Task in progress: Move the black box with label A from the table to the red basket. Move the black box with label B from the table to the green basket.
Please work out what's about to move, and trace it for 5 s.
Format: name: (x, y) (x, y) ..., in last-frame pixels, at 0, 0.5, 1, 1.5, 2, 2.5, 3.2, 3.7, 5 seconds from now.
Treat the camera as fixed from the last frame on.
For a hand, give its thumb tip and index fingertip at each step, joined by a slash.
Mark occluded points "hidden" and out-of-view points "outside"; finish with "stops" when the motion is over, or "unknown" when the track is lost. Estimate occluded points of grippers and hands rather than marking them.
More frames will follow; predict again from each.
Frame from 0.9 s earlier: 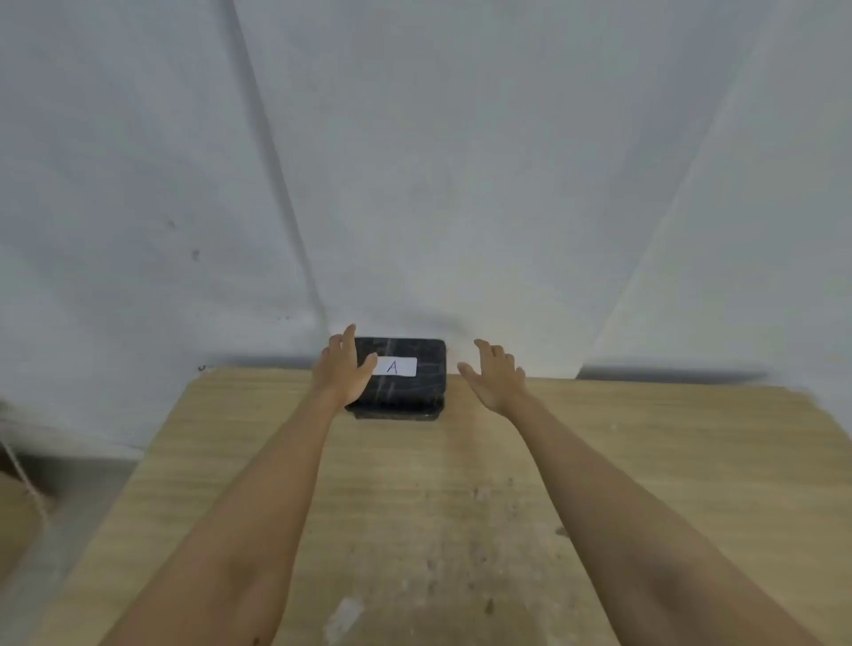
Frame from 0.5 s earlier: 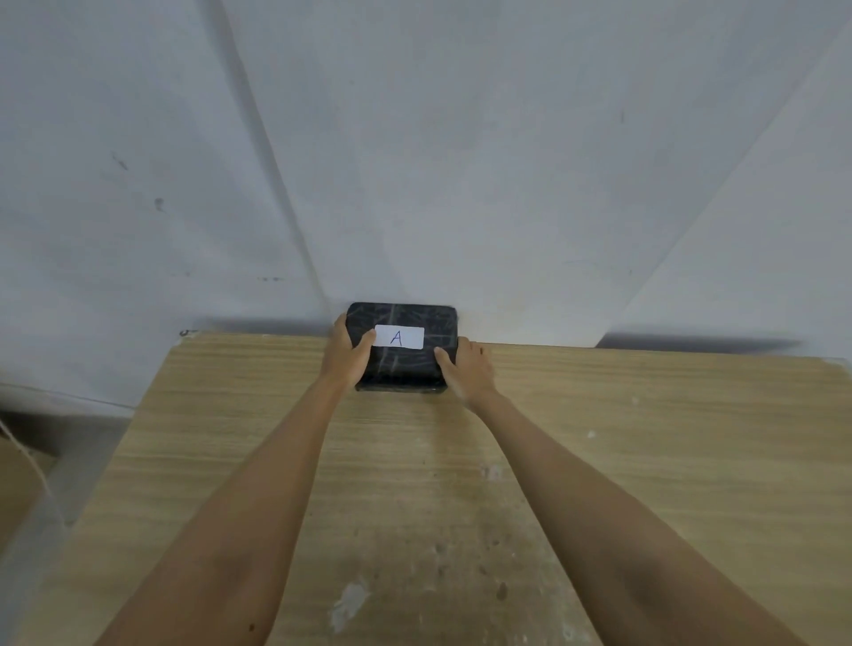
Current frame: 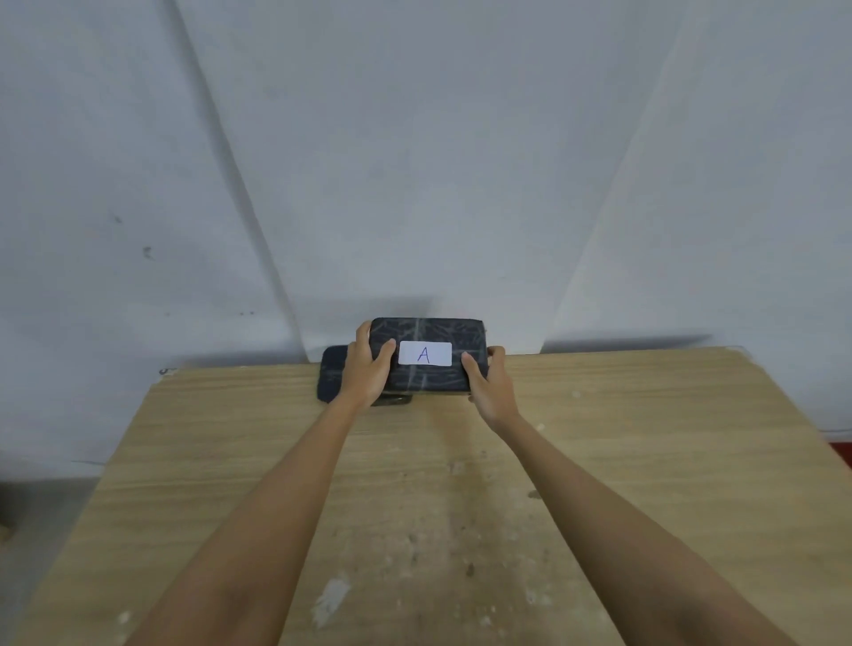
black box labeled A: (427, 354) (741, 431) outside outside outside outside outside outside outside
left hand: (395, 341)/(377, 322) (688, 398)/(659, 363) outside outside outside outside outside outside/(837, 469) outside
right hand: (470, 356)/(480, 362) (798, 444)/(801, 447) outside outside outside outside outside outside outside

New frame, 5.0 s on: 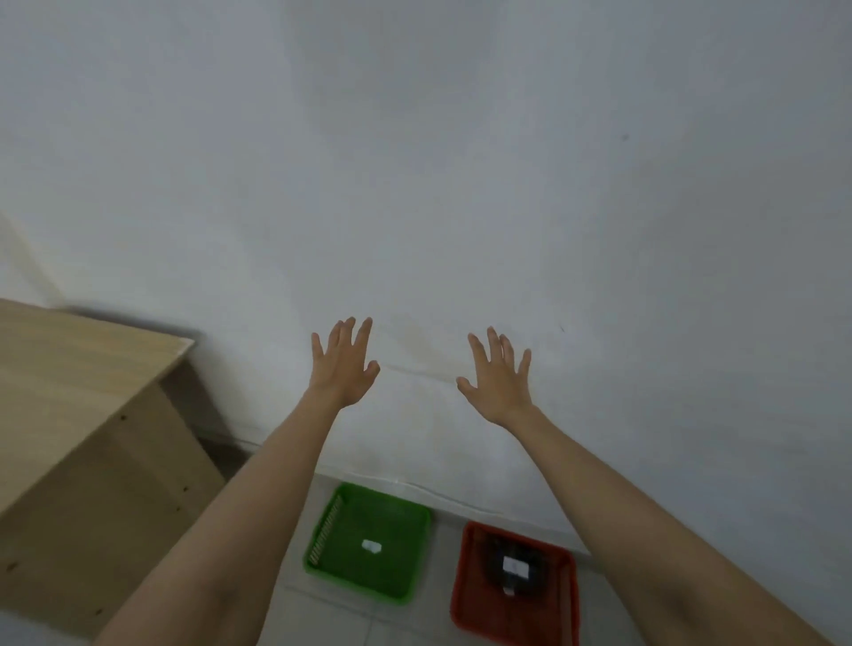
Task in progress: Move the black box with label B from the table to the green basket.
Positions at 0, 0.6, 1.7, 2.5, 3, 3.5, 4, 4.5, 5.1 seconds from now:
black box labeled B: hidden outside outside outside outside outside outside (83, 469) (308, 464)
left hand: (366, 355)/(355, 312) outside outside outside outside outside outside (55, 439)/(98, 407) (283, 449)/(281, 437)
right hand: (453, 373)/(469, 331) (32, 344)/(75, 285) outside outside outside outside outside (46, 503)/(85, 519) (320, 476)/(334, 485)

